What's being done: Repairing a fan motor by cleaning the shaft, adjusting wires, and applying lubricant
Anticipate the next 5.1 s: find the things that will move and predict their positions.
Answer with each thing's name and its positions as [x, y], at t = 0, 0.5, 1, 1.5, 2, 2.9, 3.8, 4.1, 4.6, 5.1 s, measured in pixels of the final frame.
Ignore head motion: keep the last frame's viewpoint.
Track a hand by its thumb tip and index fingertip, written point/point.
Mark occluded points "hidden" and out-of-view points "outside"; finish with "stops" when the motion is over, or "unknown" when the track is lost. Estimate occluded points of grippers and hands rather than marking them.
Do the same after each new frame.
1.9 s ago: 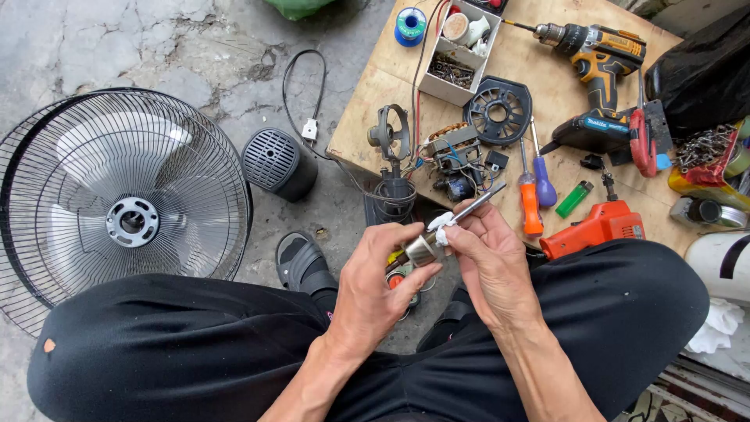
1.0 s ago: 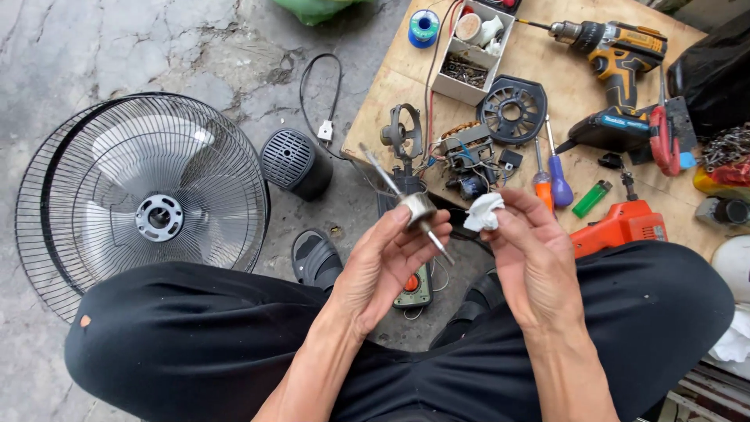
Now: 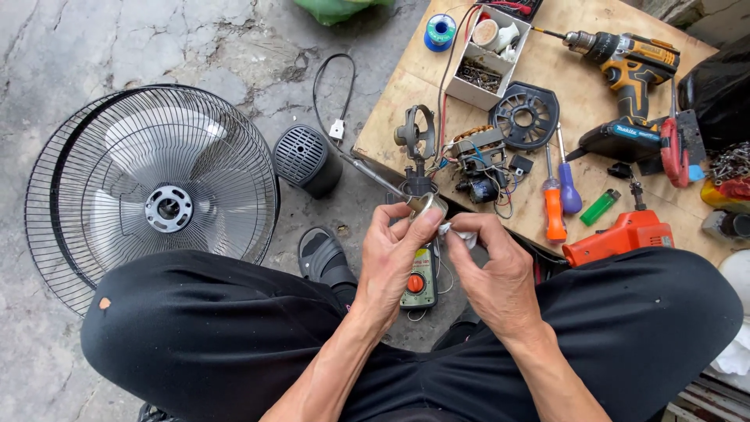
metal motor rotor with shaft: [429, 207] [448, 206] [447, 201] [435, 200] [434, 206] [456, 204] [558, 197] [575, 202] [582, 198] outside
crumpled white tissue: [457, 236] [459, 233] [460, 228] [444, 233] [466, 208] [467, 191] [564, 184] [581, 185] hidden hidden
left hand: [436, 217]/[415, 207] [436, 209]/[437, 190] [428, 201]/[437, 190] [426, 204]/[437, 185] [427, 207]/[434, 184] [441, 212]/[462, 203] [546, 217]/[530, 172] [558, 213]/[546, 174] [588, 208]/[561, 174] outside
right hand: [449, 234]/[453, 228] [454, 234]/[461, 229] [456, 229]/[464, 225] [447, 230]/[451, 224] [475, 207]/[483, 195] [483, 204]/[471, 199] [593, 221]/[578, 197] [596, 225]/[597, 199] outside outside

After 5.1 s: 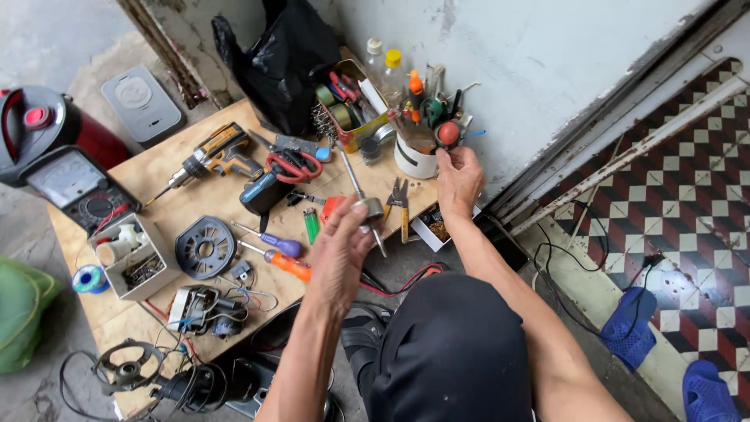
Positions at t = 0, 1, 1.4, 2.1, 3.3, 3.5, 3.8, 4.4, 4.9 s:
metal motor rotor with shaft: [369, 211] [389, 230] [386, 239] [331, 274] outside outside [59, 381] [105, 320] [102, 332]
long metal tweezers: hidden hidden [470, 122] [491, 134] [98, 319] [89, 317] [115, 298] [138, 281] [130, 298]
left hand: [365, 208]/[359, 195] [387, 225]/[382, 215] [384, 234]/[378, 222] [325, 276]/[323, 260] outside outside [70, 372]/[73, 365] [123, 317]/[96, 307] [94, 353]/[84, 336]
right hand: [438, 148]/[445, 150] [450, 142]/[451, 145] [457, 143]/[457, 135] [529, 109]/[532, 115] [88, 323]/[95, 312] [79, 320]/[85, 308] [102, 303]/[110, 296] [130, 284]/[136, 278] [122, 301]/[127, 294]

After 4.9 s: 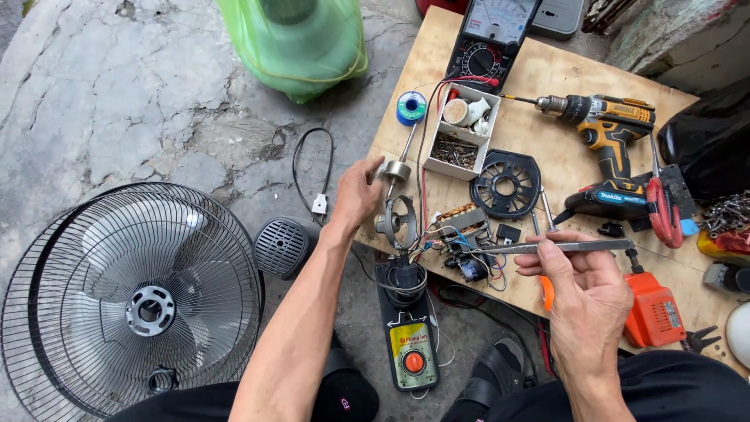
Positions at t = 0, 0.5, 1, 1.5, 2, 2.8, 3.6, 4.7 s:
metal motor rotor with shaft: [397, 171] [394, 166] [415, 174] [410, 172] [410, 172] [391, 162] [409, 145] [405, 154]
crumpled white tissue: hidden [366, 169] [399, 175] [390, 174] [379, 169] [375, 157] [382, 140] [391, 172]
long metal tweezers: [553, 246] [551, 247] [551, 246] [564, 255] [566, 263] [554, 285] [542, 276] [477, 252]
left hand: [380, 181]/[382, 157] [381, 171]/[371, 164] [398, 173]/[404, 163] [385, 178]/[389, 164] [378, 171]/[372, 159] [369, 154]/[369, 149] [392, 140]/[387, 144] [379, 163]/[395, 156]
right hand: [546, 242]/[546, 235] [545, 241]/[544, 236] [546, 242]/[547, 235] [575, 244]/[563, 240] [591, 251]/[562, 257] [571, 252]/[548, 274] [554, 245]/[532, 270] [456, 212]/[447, 219]

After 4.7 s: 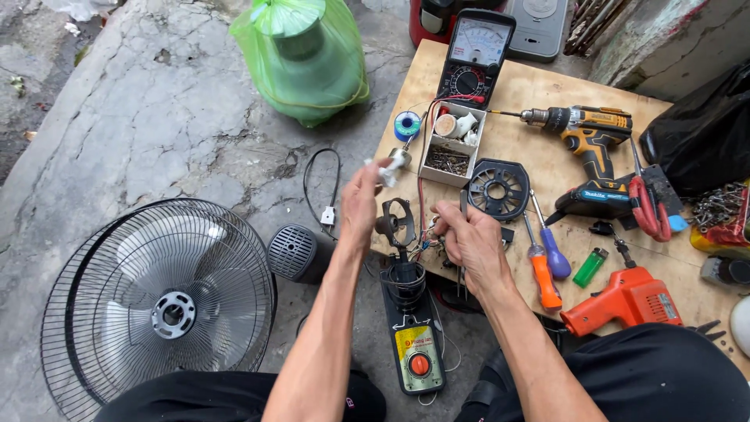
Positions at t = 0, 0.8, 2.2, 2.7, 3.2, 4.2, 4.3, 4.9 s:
crumpled white tissue: [384, 172] [442, 232] [458, 263] [455, 260] [450, 265] [471, 260] [470, 260] [466, 271]
long metal tweezers: [463, 240] [510, 252] [512, 267] [508, 267] [490, 264] [513, 264] [512, 264] [489, 256]
left hand: [372, 163]/[388, 160] [437, 236]/[438, 230] [472, 253]/[461, 232] [441, 231]/[450, 230] [462, 240]/[457, 242] [462, 252]/[457, 239] [459, 250]/[456, 242] [469, 260]/[465, 255]
right hand: [442, 204]/[436, 212] [474, 235]/[477, 226] [472, 251]/[473, 243] [469, 256]/[466, 247] [454, 270]/[456, 267] [465, 255]/[476, 259] [464, 256]/[473, 258] [460, 267]/[454, 250]

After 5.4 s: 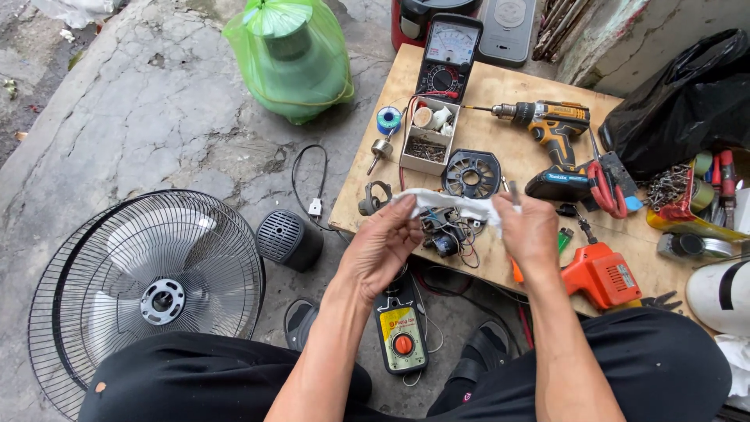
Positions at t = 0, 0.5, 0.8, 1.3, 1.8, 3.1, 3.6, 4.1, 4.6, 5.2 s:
crumpled white tissue: [469, 207] [522, 205] [530, 199] [515, 207] stops
long metal tweezers: [514, 199] [513, 200] [512, 201] [535, 209] [522, 225] [504, 223] [499, 222] [479, 241] [476, 241] [481, 237]
torn strip of white tissue: hidden hidden [478, 191] [501, 189] [482, 214] stops
left hand: [414, 198]/[417, 198] [430, 208]/[428, 214] [438, 210]/[438, 214] [441, 216]/[437, 210] [425, 209]/[419, 211] [424, 210]/[432, 201] [415, 216]/[410, 208] [414, 218]/[413, 213] [415, 220]/[411, 216] [415, 226]/[414, 218]
right hand: [490, 208]/[488, 202] [444, 213]/[452, 188] [489, 205]/[487, 208] [515, 212]/[533, 194] [540, 202]/[512, 215] [512, 215]/[518, 219] [491, 222]/[501, 217] [462, 245]/[473, 238] [459, 244]/[468, 237] [469, 238]/[479, 232]

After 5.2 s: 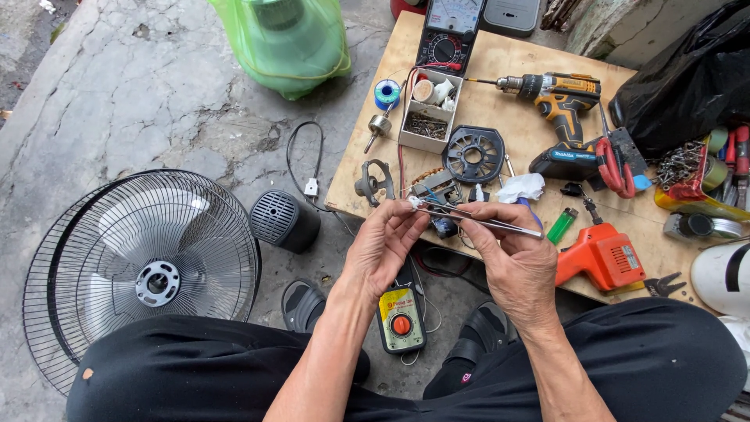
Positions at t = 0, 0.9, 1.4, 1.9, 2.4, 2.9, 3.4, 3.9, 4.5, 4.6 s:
long metal tweezers: [480, 220] [431, 180] [419, 178] [420, 179] [416, 179] [416, 178] [414, 178] [414, 176] [454, 191] [458, 194]
small wad of white tissue: [415, 202] [389, 178] [379, 176] [377, 177] hidden hidden hidden hidden [403, 182] [413, 184]
left hand: [411, 208]/[411, 200] [391, 192]/[364, 181] [391, 194]/[366, 185] [394, 197]/[372, 183] [393, 195]/[372, 183] [392, 196]/[371, 183] [391, 196]/[370, 181] [391, 196]/[371, 181] [388, 197]/[363, 184] [391, 201]/[354, 183]
right hand: [467, 221]/[478, 214] [422, 174]/[427, 175] [409, 174]/[415, 175] [412, 173]/[418, 173] [407, 174]/[415, 175] [407, 174]/[414, 174] [406, 174]/[413, 174] [405, 173]/[413, 172] [457, 188]/[460, 192] [466, 191]/[469, 194]

